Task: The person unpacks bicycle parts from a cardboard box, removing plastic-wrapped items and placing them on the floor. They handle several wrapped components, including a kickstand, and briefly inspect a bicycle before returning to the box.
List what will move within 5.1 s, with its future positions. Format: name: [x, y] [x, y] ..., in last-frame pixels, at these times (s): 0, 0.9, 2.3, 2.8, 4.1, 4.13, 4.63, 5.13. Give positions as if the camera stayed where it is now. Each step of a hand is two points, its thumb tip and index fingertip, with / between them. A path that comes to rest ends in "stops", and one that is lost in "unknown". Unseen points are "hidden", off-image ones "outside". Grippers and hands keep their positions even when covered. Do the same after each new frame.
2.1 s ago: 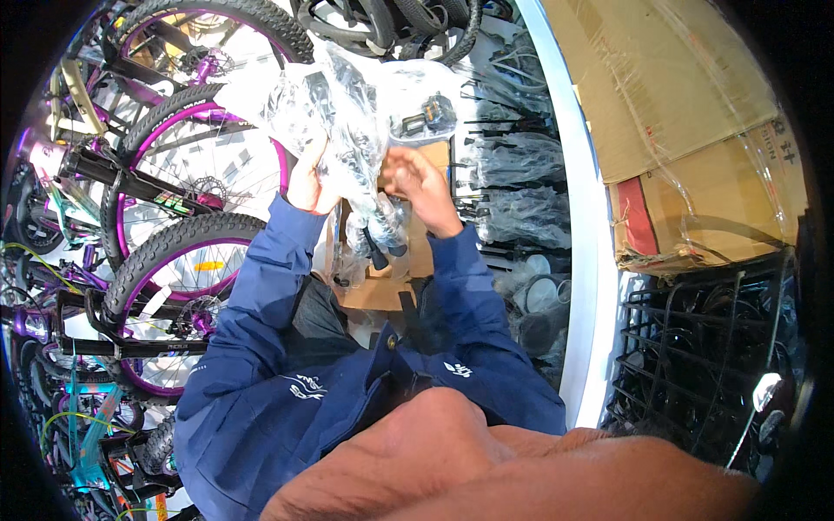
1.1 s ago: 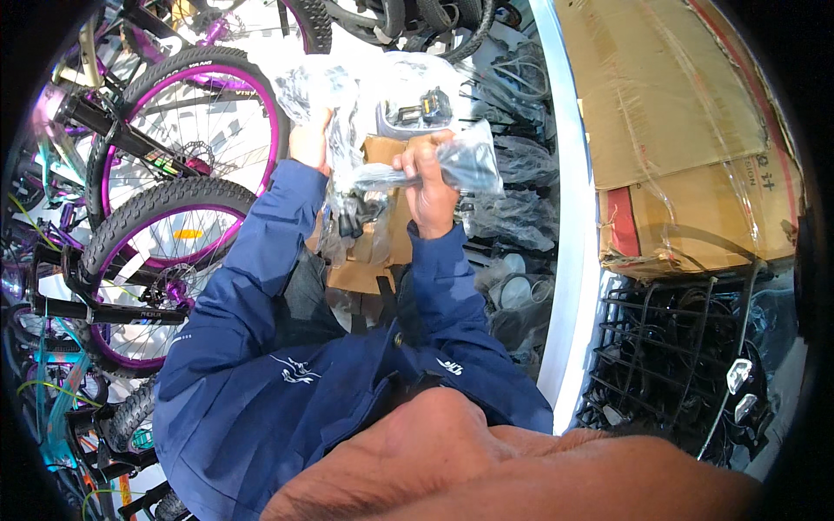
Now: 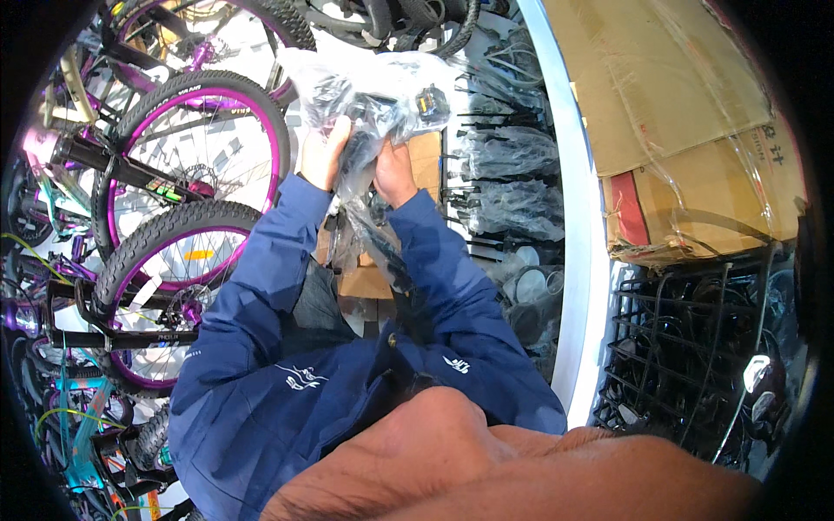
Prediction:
black kickstand: [362, 146] [379, 161] [325, 155] [343, 175] [344, 177] [346, 177] [346, 178] [346, 139]
kickstand in plastic wrap: [323, 111] [350, 148] [307, 153] [327, 178] [331, 169] [333, 169] [333, 169] [316, 133]
clear plastic bag: [378, 124] [392, 159] [341, 190] [369, 236] [371, 251] [372, 251] [377, 248] [357, 169]
left hand: [346, 121]/[344, 107] [357, 161]/[375, 130] [296, 111]/[311, 102] [334, 127]/[335, 125] [341, 144]/[320, 142] [341, 144]/[319, 142] [345, 141]/[304, 138] [369, 134]/[338, 104]
right hand: [382, 128]/[366, 124] [407, 128]/[385, 126] [350, 233]/[354, 212] [380, 276]/[385, 271] [379, 279]/[386, 285] [380, 279]/[386, 285] [392, 291]/[405, 293] [358, 206]/[374, 207]

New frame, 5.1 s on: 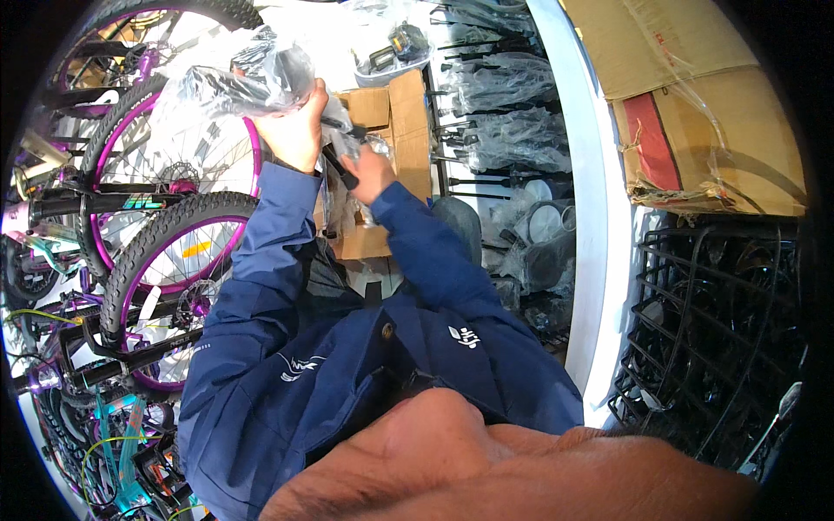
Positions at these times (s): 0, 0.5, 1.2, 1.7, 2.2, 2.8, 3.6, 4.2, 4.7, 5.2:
black kickstand: [302, 102] [292, 113] [336, 113] [317, 132] [284, 106] [262, 154] [329, 105] [316, 138] [340, 154] [352, 95]
kickstand in plastic wrap: [267, 104] [249, 111] [284, 105] [277, 108] [236, 129] [228, 150] [313, 128] [273, 120] [183, 134] [225, 165]
clear plastic bag: [328, 128] [317, 147] [363, 107] [386, 139] [334, 77] [357, 163] [350, 141] [346, 148] [219, 96] [267, 176]
left hand: [326, 90]/[285, 67] [297, 104]/[294, 89] [319, 112]/[314, 69] [287, 90]/[302, 86] [288, 101]/[287, 100] [228, 123]/[247, 111] [311, 84]/[311, 71] [279, 83]/[278, 74] [184, 112]/[183, 109] [238, 153]/[232, 149]
right hand: [342, 164]/[361, 161] [352, 186]/[352, 166] [372, 173]/[363, 147] [391, 147]/[385, 131] [378, 73]/[361, 85] [379, 128]/[375, 136] [371, 143]/[359, 147] [386, 160]/[352, 184] [388, 179]/[375, 195] [349, 140]/[340, 129]

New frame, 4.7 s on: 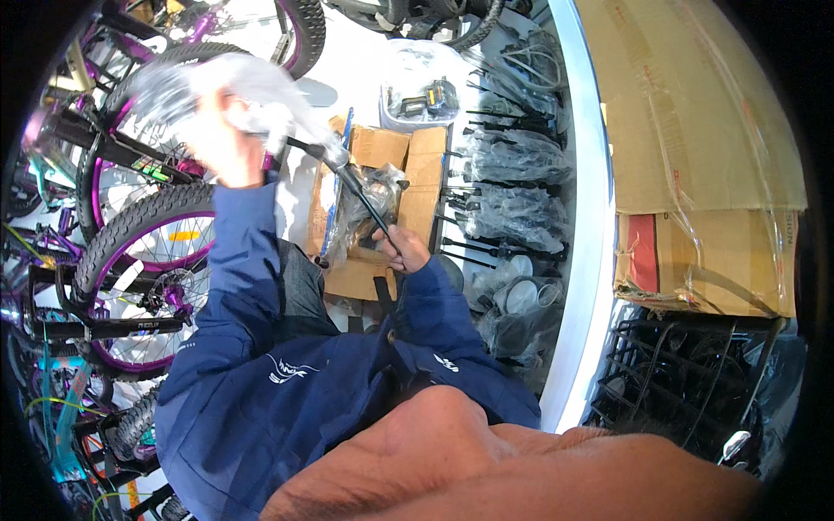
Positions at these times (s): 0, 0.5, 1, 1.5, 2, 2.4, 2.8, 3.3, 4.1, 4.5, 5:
black kickstand: [354, 189] [387, 138] [341, 12] hidden hidden outside outside outside hidden hidden hidden
kickstand in plastic wrap: [224, 117] [249, 164] [191, 193] [63, 423] outside outside outside outside outside outside outside
clear plastic bag: [271, 94] [286, 190] [237, 248] hidden hidden hidden hidden hidden hidden hidden hidden
left hand: [233, 95]/[232, 92] [265, 157]/[260, 150] [212, 194]/[211, 189] [86, 452]/[66, 425] outside outside outside outside outside outside outside
right hand: [392, 226]/[376, 237] [373, 181]/[365, 166] [309, 53]/[303, 54] unknown

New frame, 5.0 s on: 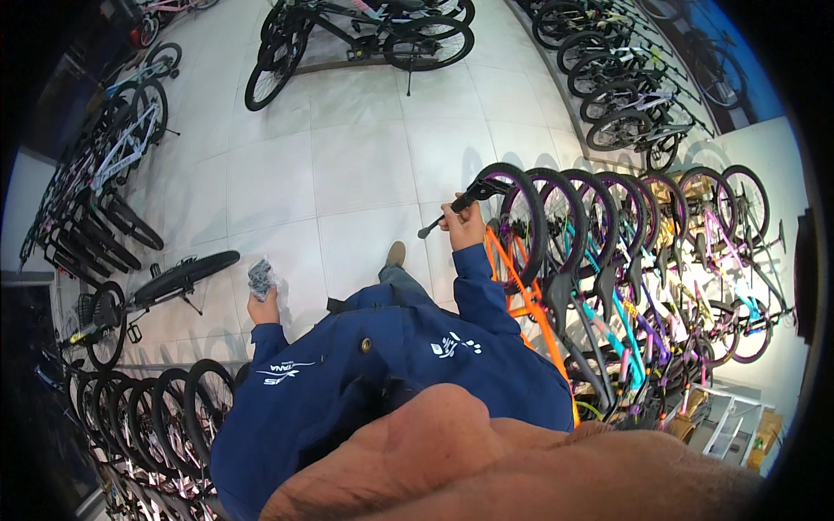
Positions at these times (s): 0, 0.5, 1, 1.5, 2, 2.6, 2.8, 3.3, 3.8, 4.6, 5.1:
black kickstand: [459, 204] [463, 88] [452, 53] [425, 74] [415, 78] [417, 78] [417, 78] [420, 78] [419, 79] [415, 93] [354, 59]
kickstand in plastic wrap: [261, 281] [305, 173] [345, 75] [383, 89] [385, 94] [387, 94] [386, 94] [385, 94] [386, 96] [379, 88] [303, 111]
clear plastic bag: hidden hidden hidden hidden [393, 97] [395, 100] [394, 100] [394, 100] [394, 102] [390, 90] [330, 104]
left hand: [272, 286]/[267, 283] [316, 176]/[310, 178] [356, 77]/[350, 76] [388, 89]/[385, 89] [391, 95]/[390, 96] [392, 95]/[391, 97] [392, 95]/[391, 97] [391, 95]/[389, 97] [391, 97]/[390, 99] [385, 86]/[383, 89] [309, 104]/[308, 108]
right hand: [446, 208]/[457, 197] [456, 88]/[460, 86] [447, 53]/[450, 56] [420, 74]/[424, 77] [412, 79]/[417, 81] [413, 78]/[418, 79] [415, 78]/[418, 80] [416, 76]/[421, 79] [416, 76]/[420, 78] [412, 92]/[416, 96] [355, 62]/[358, 61]

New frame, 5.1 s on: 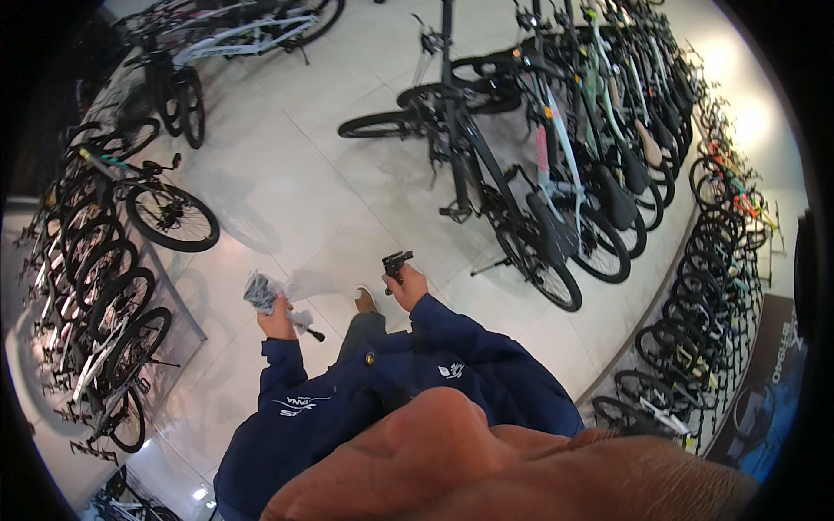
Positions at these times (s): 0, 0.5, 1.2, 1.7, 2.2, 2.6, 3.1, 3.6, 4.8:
black kickstand: [394, 270] [350, 164] [314, 44] [309, 39] [312, 50] [309, 51] [309, 50] [294, 19] [163, 193]
kickstand in plastic wrap: [267, 297] [223, 254] [203, 150] [255, 78] [279, 91] [276, 93] [274, 88] [249, 42] [147, 218]
clear plastic bag: [294, 313] [243, 257] [250, 123] [260, 72] [285, 86] [281, 88] [280, 83] [260, 37] [145, 170]
left hand: [280, 293]/[278, 294] [231, 249]/[227, 249] [209, 150]/[204, 151] [253, 82]/[252, 78] [277, 94]/[277, 89] [273, 95]/[273, 91] [273, 90]/[272, 86] [253, 38]/[255, 40] [147, 206]/[148, 207]
right hand: [387, 277]/[396, 274] [339, 172]/[345, 167] [307, 45]/[315, 44] [305, 42]/[311, 41] [309, 53]/[314, 52] [306, 53]/[312, 51] [306, 52]/[312, 52] [290, 22]/[292, 22] [150, 156]/[154, 165]

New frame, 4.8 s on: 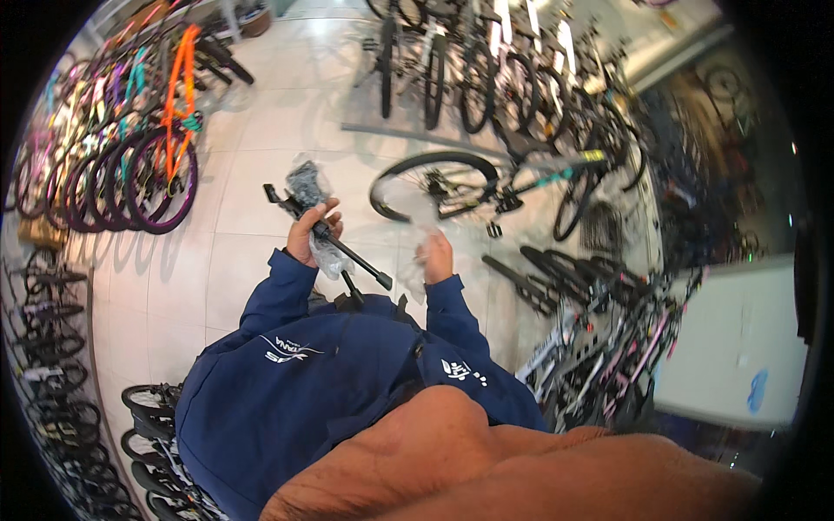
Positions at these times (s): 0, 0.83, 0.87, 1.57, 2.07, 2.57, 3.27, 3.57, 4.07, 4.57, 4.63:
black kickstand: [321, 232] [254, 40] [253, 37] outside outside [218, 7] [184, 34] [171, 28] [153, 51] [152, 65] [153, 66]
kickstand in plastic wrap: [311, 199] [256, 27] [257, 24] outside outside [210, 6] [182, 33] [170, 28] [151, 51] [151, 63] [153, 63]
clear plastic bag: [420, 219] [293, 42] [292, 37] outside outside outside [198, 18] [191, 32] [178, 34] [174, 40] [168, 44]
left hand: [320, 208]/[334, 204] [264, 36]/[268, 37] [265, 30]/[270, 32] outside outside [220, 3]/[223, 4] [197, 26]/[198, 27] [179, 22]/[182, 21] [160, 44]/[162, 44] [157, 61]/[158, 61] [158, 61]/[160, 61]
right hand: [427, 234]/[418, 232] [275, 66]/[275, 79] [276, 57]/[277, 70] outside/[267, 3] outside outside [207, 13]/[209, 14] [197, 26]/[198, 26] [184, 31]/[185, 30] [178, 38]/[176, 34] [170, 45]/[169, 43]

